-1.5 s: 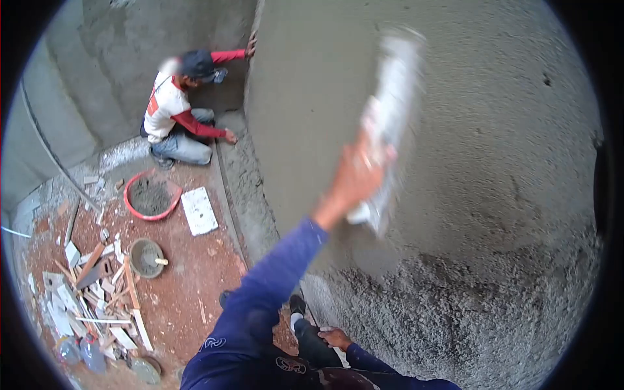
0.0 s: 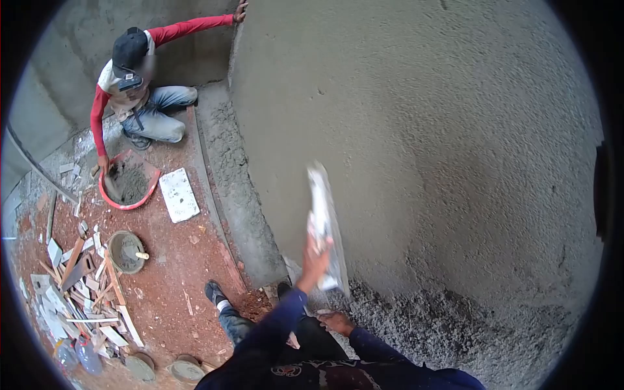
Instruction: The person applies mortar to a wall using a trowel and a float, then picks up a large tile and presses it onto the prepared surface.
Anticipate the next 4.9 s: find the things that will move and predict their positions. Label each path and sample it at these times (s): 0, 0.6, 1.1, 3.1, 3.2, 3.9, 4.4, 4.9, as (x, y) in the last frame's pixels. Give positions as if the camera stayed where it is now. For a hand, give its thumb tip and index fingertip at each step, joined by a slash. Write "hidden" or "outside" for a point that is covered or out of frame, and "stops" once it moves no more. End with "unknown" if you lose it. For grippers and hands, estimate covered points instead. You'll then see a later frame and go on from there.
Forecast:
long white plastering float: (328, 229) (349, 178) (388, 264) hidden hidden (126, 316) (133, 363) (110, 345)
left hand: (334, 232)/(309, 213) (359, 189)/(327, 161) (382, 288)/(369, 261) unknown
right hand: (319, 318)/(317, 317) (320, 323)/(317, 320) (324, 325)/(324, 317) (327, 320)/(324, 319) (327, 320)/(323, 316) (285, 333)/(285, 331) (248, 341)/(247, 335) (257, 389)/(260, 389)

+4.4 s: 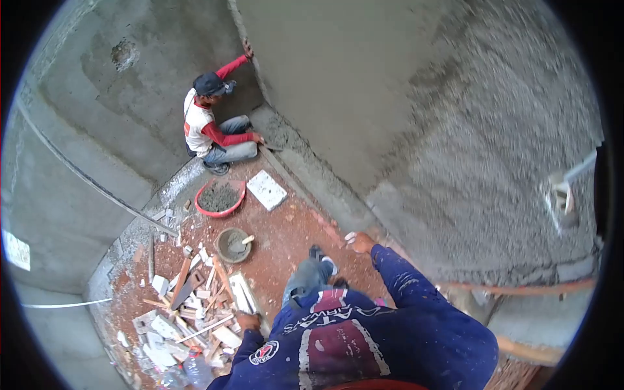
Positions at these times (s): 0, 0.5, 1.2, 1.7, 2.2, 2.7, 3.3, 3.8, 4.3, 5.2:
long white plastering float: (247, 307) (223, 301) (222, 310) (224, 294) (233, 267) (307, 201) (310, 209) (312, 204) (315, 191) (315, 186)
pointed trowel with wooden handle: (241, 244) (241, 244) (241, 244) (241, 244) (241, 235) (331, 212) (339, 196) (335, 188) (345, 207) (347, 199)
left hand: (261, 313)/(243, 312) (223, 302)/(215, 300) (222, 315)/(214, 313) (223, 301)/(222, 305) (229, 274)/(231, 277) (299, 193)/(302, 201) (306, 204)/(304, 210) (305, 205)/(308, 208) (310, 191)/(315, 189) (308, 186)/(314, 185)
right hand: (347, 244)/(345, 242) (373, 320)/(375, 320) (324, 249)/(323, 244) (263, 244)/(266, 238) (253, 243)/(254, 242) (337, 232)/(342, 221) (345, 209)/(349, 200) (341, 207)/(344, 201) (344, 226)/(349, 221) (343, 220)/(346, 216)

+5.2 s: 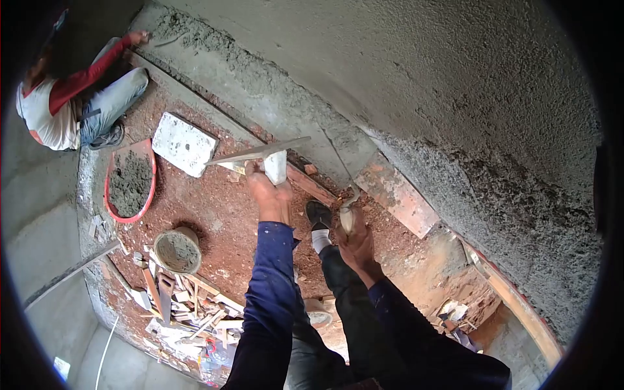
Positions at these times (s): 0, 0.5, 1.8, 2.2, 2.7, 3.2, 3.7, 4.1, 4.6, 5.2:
long white plastering float: (261, 156) (255, 161) (264, 205) (255, 229) (195, 290) (250, 336) (341, 332) (315, 346) (205, 282) (174, 261)
pointed trowel with wooden handle: (343, 174) (342, 176) (333, 171) (348, 178) (336, 293) (249, 312) (243, 307) (204, 321) (254, 343) (308, 327)
left hand: (247, 159)/(259, 151) (244, 169)/(253, 158) (277, 212)/(285, 216) (262, 248)/(277, 250) (203, 326)/(191, 318) (250, 370)/(245, 369) (343, 373)/(343, 372) (313, 388)/(309, 386) (198, 325)/(191, 320) (174, 295)/(167, 292)
right hand: (340, 225)/(345, 211) (343, 225)/(349, 210) (335, 192)/(337, 178) (345, 198)/(353, 179) (344, 315)/(349, 300) (306, 333)/(310, 327) (284, 310)/(284, 302) (242, 329)/(237, 319) (287, 359)/(287, 348) (314, 355)/(310, 349)

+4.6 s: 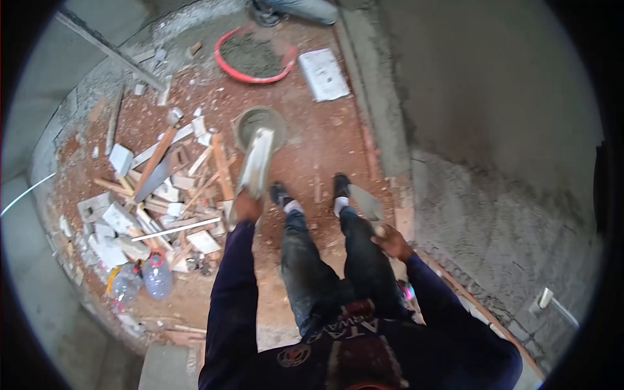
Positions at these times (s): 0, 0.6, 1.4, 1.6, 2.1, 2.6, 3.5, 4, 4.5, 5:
long white plastering float: (253, 174) (247, 135) (302, 233) (290, 257) (275, 272) (287, 275) stops
pointed trowel with wooden handle: (369, 209) (355, 242) (319, 259) (302, 282) (288, 284) (302, 283) (334, 247) (361, 244) (357, 239) (357, 232)
small mortar bucket with wire handle: (260, 129) (260, 129) (260, 129) (260, 129) (260, 129) (262, 129) (347, 215) (358, 232) (363, 237) (366, 239)
left hand: (259, 195)/(246, 189) (253, 153)/(245, 147) (292, 249)/(300, 241) (284, 258)/(290, 258) (243, 165)/(239, 164) (250, 143)/(250, 139) (343, 203)/(348, 199) (355, 219)/(361, 218) (369, 225)/(375, 224) (371, 227)/(375, 227)
right hand: (374, 239)/(376, 229) (343, 276)/(342, 268) (305, 248)/(303, 253) (294, 267)/(290, 272) (275, 276)/(274, 276) (279, 276)/(283, 281) (318, 255)/(320, 255) (355, 246)/(352, 246) (345, 237)/(349, 241) (349, 234)/(349, 237)

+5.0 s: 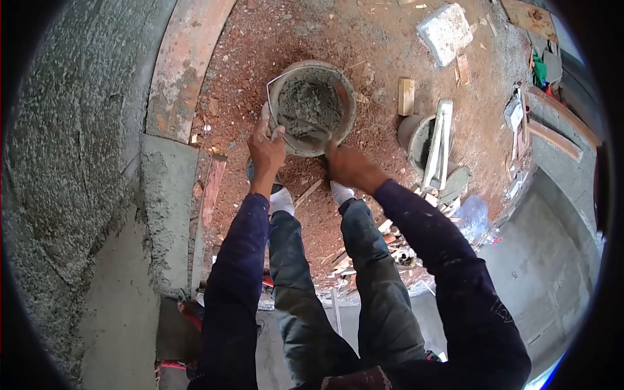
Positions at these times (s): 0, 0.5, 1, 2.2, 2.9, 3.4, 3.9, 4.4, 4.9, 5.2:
pointed trowel with wooden handle: (312, 128) (348, 93) (316, 156) (332, 137) (305, 130) (340, 131) (325, 112) (312, 140) (325, 111) (322, 106)
small mortar bucket with wire handle: (311, 108) (321, 112) (316, 124) (326, 115) (314, 119) (318, 114) (322, 109) (315, 120) (315, 114) (324, 111)
left hand: (281, 128)/(270, 111) (295, 129)/(282, 114) (281, 148)/(274, 130) (299, 126)/(292, 113) (278, 133)/(270, 122) (288, 125)/(273, 114) (289, 128)/(281, 125) (282, 138)/(270, 126) (279, 126)/(263, 116) (294, 117)/(278, 107)
right hand: (332, 162)/(334, 141) (364, 122)/(366, 113) (315, 166)/(315, 170) (343, 160)/(344, 150) (320, 151)/(315, 153) (352, 156)/(347, 145) (338, 144)/(340, 131) (332, 163)/(336, 162) (355, 115)/(358, 118) (345, 142)/(346, 131)

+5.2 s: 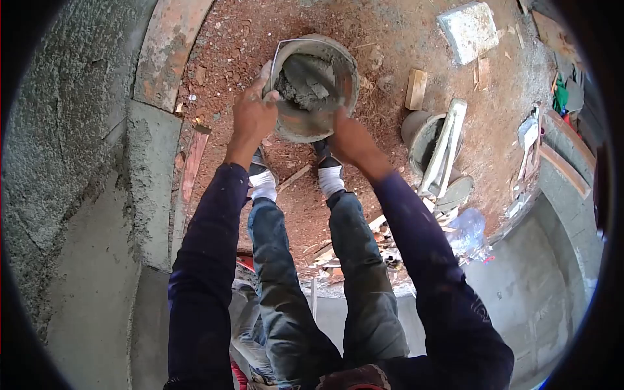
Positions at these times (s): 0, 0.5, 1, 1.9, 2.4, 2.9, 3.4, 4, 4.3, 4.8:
pointed trowel with wooden handle: (314, 83) (305, 114) (326, 99) (277, 182) (406, 8) (210, 102) (214, 98) (255, 81) (343, 2) (197, 108)
small mortar bucket with wire handle: (312, 88) (312, 92) (312, 98) (222, 135) (133, 182) (153, 143) (215, 68) (179, 90) (140, 134) (156, 129)
left hand: (278, 92)/(262, 79) (274, 102)/(264, 87) (284, 109)/(273, 93) (176, 196)/(164, 159) (107, 223)/(103, 205) (120, 177)/(110, 156) (150, 110)/(158, 70) (130, 150)/(120, 118) (112, 182)/(104, 152) (122, 171)/(111, 150)
right hand: (335, 127)/(339, 115) (321, 152)/(326, 141) (336, 155)/(343, 133) (348, 276)/(323, 258) outside (203, 199)/(217, 170) (237, 179)/(251, 150) (296, 223)/(269, 187) (240, 11)/(273, 10) (226, 195)/(232, 158)

